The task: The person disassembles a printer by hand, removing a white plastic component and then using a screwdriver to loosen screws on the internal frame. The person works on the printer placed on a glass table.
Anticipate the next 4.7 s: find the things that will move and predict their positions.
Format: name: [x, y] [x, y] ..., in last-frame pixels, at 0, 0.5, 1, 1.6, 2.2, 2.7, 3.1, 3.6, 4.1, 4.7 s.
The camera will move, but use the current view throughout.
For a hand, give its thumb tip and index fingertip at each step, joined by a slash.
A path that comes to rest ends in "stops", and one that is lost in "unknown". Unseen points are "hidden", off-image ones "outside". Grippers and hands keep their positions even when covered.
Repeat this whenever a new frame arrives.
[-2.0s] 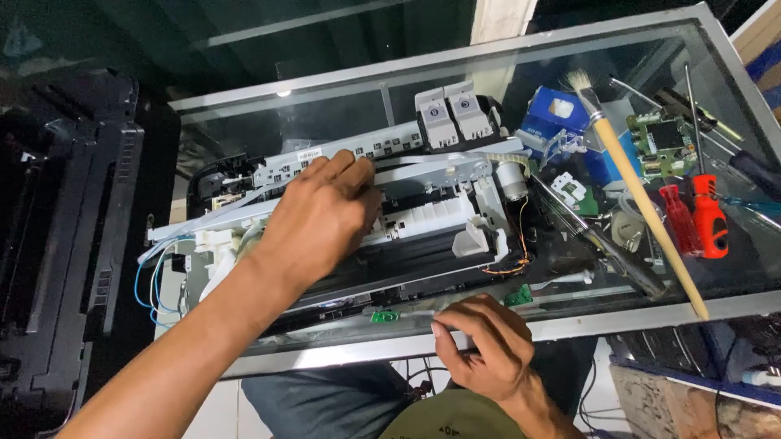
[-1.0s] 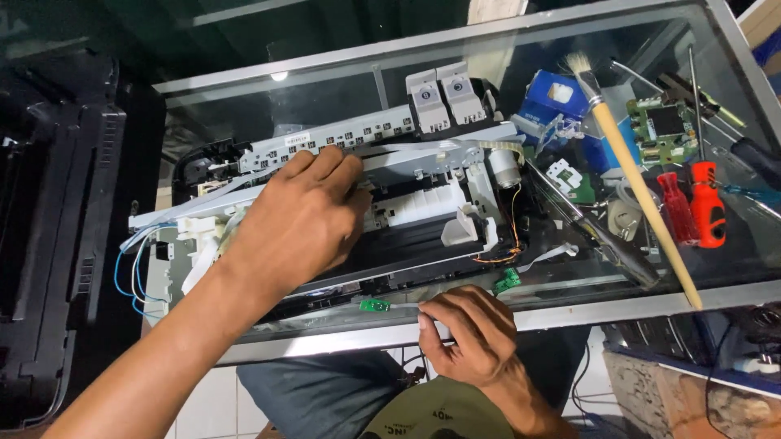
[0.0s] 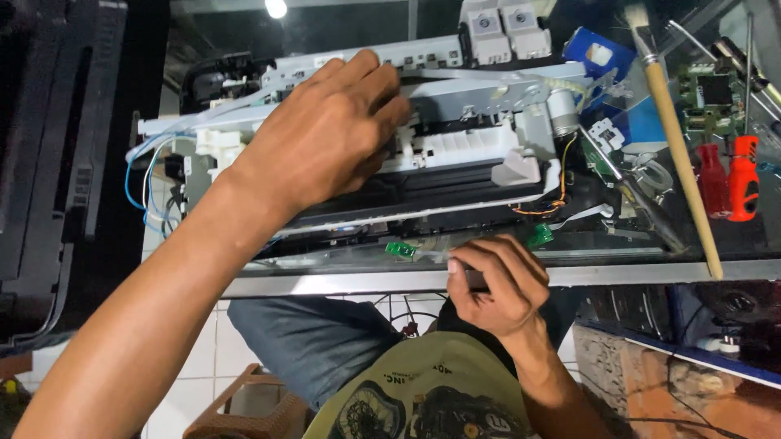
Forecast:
left hand: [376, 137]/[393, 112] [395, 118]/[382, 113] [352, 114]/[370, 109] [350, 146]/[357, 168] [342, 145]/[342, 158] [341, 146]/[338, 151] [347, 155]/[343, 156] [353, 137]/[345, 147] [337, 157]/[347, 164] [344, 163]/[351, 171]
right hand: [452, 262]/[453, 250] [450, 151]/[441, 147] [424, 150]/[445, 134] [404, 124]/[436, 141] [413, 152]/[415, 131] [426, 128]/[426, 130] [443, 123]/[430, 123] [410, 119]/[428, 106] [424, 118]/[435, 124] [419, 125]/[443, 142]

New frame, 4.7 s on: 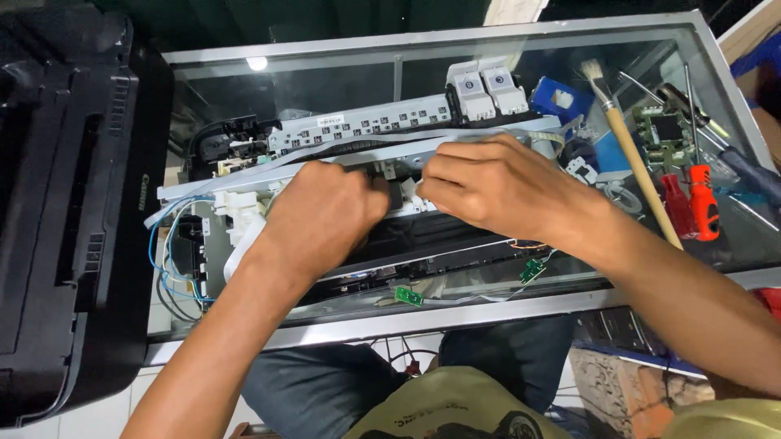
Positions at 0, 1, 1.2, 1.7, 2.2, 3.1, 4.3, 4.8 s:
small white plastic component: hidden [408, 200] [408, 200] [399, 192] [401, 194] [415, 155] [402, 186] [406, 182]
right hand: [427, 180]/[449, 193] [434, 188]/[450, 200] [428, 179]/[440, 190] [415, 168]/[423, 177] [419, 169]/[424, 181] [442, 149]/[447, 132] [419, 168]/[422, 163] [426, 163]/[433, 155]

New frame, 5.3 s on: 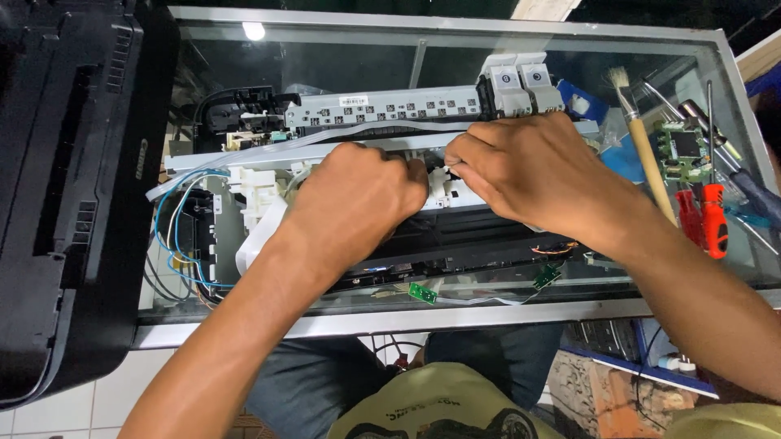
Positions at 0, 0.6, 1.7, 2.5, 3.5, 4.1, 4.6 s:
left hand: [378, 191]/[391, 193] [379, 190]/[391, 202] [373, 193]/[385, 205] [388, 183]/[407, 180] [397, 203]/[385, 213] [395, 206]/[394, 213] [420, 195]/[430, 120]
right hand: [457, 163]/[463, 153] [465, 160]/[471, 166] [470, 154]/[476, 165] [457, 162]/[467, 163] [459, 162]/[475, 165] [464, 158]/[472, 157] [455, 157]/[477, 159]

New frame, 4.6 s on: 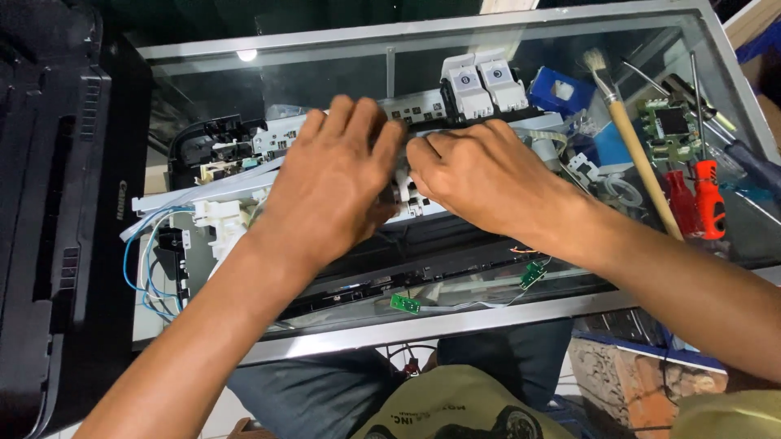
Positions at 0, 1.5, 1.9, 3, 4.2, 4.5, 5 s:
small white plastic component: [403, 184] [402, 179] hidden hidden [397, 184] [397, 185] [415, 199]
left hand: [391, 207]/[387, 134] [402, 202]/[393, 143] [398, 203]/[397, 139] [401, 205]/[396, 142] [373, 213]/[387, 135] [373, 206]/[383, 142] [378, 208]/[386, 142]
right hand: [421, 165]/[442, 166] [415, 171]/[420, 138] [413, 169]/[422, 141] [421, 160]/[425, 143] [415, 186]/[401, 127] [410, 185]/[401, 130] [426, 167]/[405, 117]

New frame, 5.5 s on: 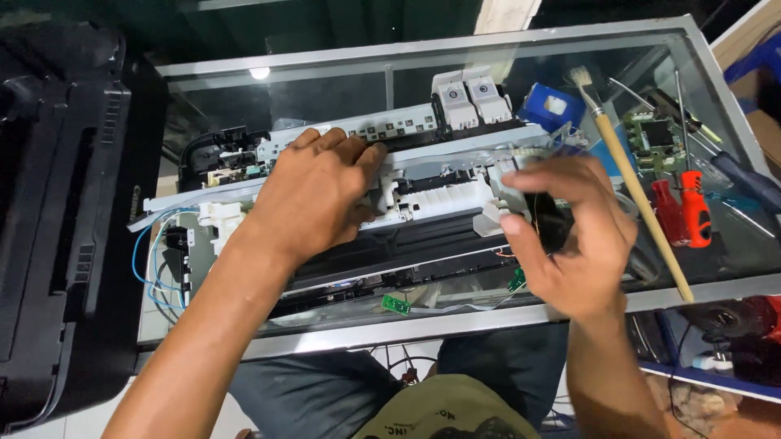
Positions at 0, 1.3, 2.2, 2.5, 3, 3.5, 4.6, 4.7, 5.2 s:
printer inner mechanism: [354, 211] [354, 211] [364, 216] [354, 213] [325, 221] [346, 228] [345, 266] [341, 264] [350, 252]
ribbon cable with small green circuit boards: [461, 307] [461, 307] [461, 307] [461, 307] [461, 307] [461, 307] [461, 307] [461, 307] [478, 334]
left hand: [367, 218]/[377, 152] [246, 331]/[168, 317] [295, 202]/[295, 190] [279, 196]/[283, 187] [251, 221]/[251, 207] [281, 253]/[268, 237] [327, 284]/[294, 283] [340, 288]/[283, 328] [355, 152]/[372, 139]
right hand: [508, 213]/[521, 185] [513, 309]/[569, 281] [439, 245]/[429, 244] [432, 238]/[423, 239] [428, 208]/[421, 209] [440, 187]/[440, 188] [470, 161]/[442, 151] [505, 180]/[484, 150] [435, 284]/[462, 225]

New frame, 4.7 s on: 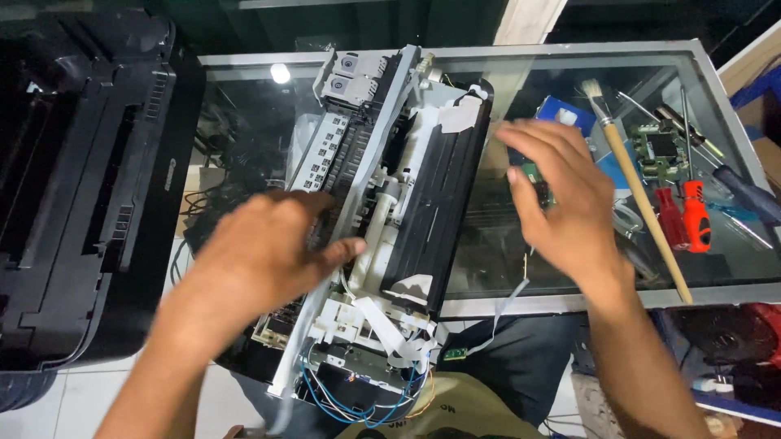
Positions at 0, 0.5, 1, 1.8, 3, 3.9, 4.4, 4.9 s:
printer inner mechanism: [361, 234] [366, 232] [361, 231] [364, 200] [364, 200] [365, 233] stops
ribbon cable with small green circuit boards: [498, 307] [498, 325] [499, 337] [576, 226] hidden [693, 216] stops
left hand: [359, 256]/[305, 286] [378, 139]/[394, 128] [370, 134]/[388, 128] [640, 189]/[599, 181] [698, 115]/[663, 133] [376, 76]/[419, 73] [361, 155]/[394, 148] [373, 143]/[371, 143]
right hand: [516, 162]/[498, 135] [445, 259]/[473, 210] [488, 229]/[485, 231] outside/[705, 67] [712, 181]/[710, 169] [486, 275]/[492, 238] [437, 215]/[482, 172] [444, 216]/[452, 152]

